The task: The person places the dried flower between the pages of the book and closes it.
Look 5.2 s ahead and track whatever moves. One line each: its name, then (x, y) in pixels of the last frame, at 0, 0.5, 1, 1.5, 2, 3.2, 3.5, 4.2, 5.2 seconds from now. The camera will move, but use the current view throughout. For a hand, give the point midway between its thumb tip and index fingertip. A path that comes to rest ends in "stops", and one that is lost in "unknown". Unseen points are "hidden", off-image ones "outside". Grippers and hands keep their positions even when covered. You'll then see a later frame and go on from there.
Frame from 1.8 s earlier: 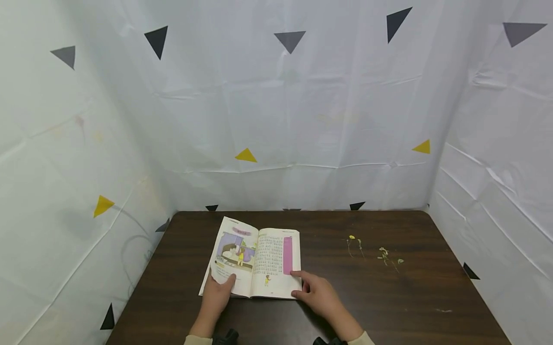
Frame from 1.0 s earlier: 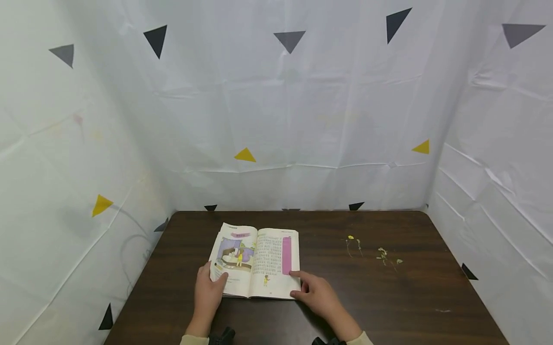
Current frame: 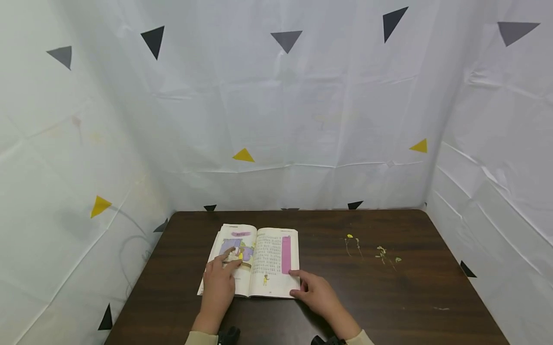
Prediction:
left hand: (239, 263) (260, 261) (278, 268) (279, 272) unknown
right hand: (291, 278) (291, 278) (291, 278) (291, 278) (291, 279) (293, 289) (304, 286) (354, 241) (346, 246)

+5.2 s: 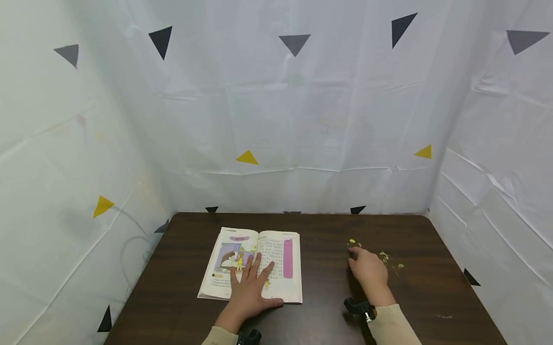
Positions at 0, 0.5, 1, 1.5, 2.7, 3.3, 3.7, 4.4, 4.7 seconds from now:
yellow dried flower: (350, 245) (350, 245) (349, 247) (342, 249) (346, 245) (349, 249) (343, 250) (309, 250) (296, 250)
right hand: (348, 250) (347, 251) (346, 252) (347, 253) (347, 254) (350, 251) (344, 252) (312, 255) (299, 254)

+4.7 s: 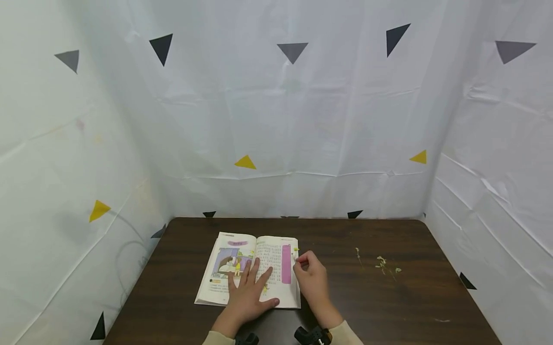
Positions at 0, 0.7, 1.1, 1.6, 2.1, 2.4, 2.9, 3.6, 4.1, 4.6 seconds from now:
yellow dried flower: (294, 254) (274, 256) (270, 260) (260, 267) (256, 268) (254, 267) (261, 265) (257, 263) stops
left hand: (278, 278) (276, 278) (264, 270) (265, 271) (261, 269) (260, 277) stops
right hand: (297, 258) (280, 262) (275, 263) (267, 266) (263, 275) stops

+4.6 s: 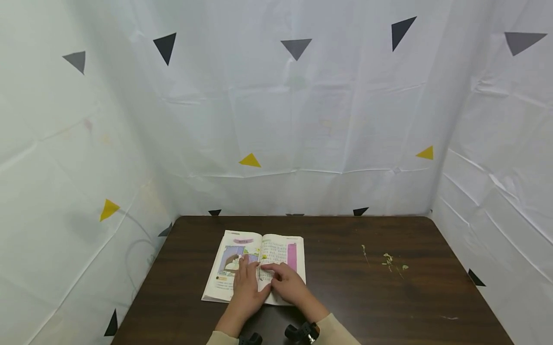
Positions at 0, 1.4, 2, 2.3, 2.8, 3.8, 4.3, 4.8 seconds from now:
right hand: (269, 269) (298, 289) (297, 289) (296, 287) (296, 278) (301, 276) (297, 283) (297, 276)

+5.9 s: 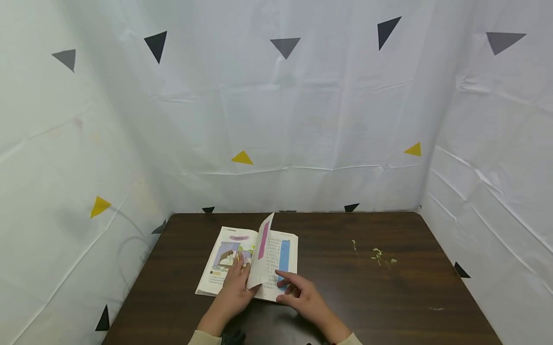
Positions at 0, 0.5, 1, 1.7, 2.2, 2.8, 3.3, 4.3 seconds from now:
left hand: (258, 269) (238, 265) (250, 264) (275, 271) (275, 271) unknown
right hand: (279, 279) (289, 282) (289, 281) (290, 282) (312, 276) (380, 261) (383, 260) (375, 267)

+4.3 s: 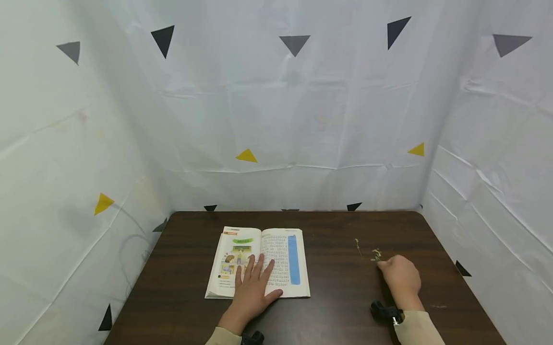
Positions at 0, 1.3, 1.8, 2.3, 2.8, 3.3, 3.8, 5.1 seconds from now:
branched white dried flower sprig: (376, 256) (312, 245) (275, 244) (268, 251) stops
right hand: (378, 265) (317, 253) (283, 248) (276, 255) (274, 253) (274, 253) (279, 250) (300, 271)

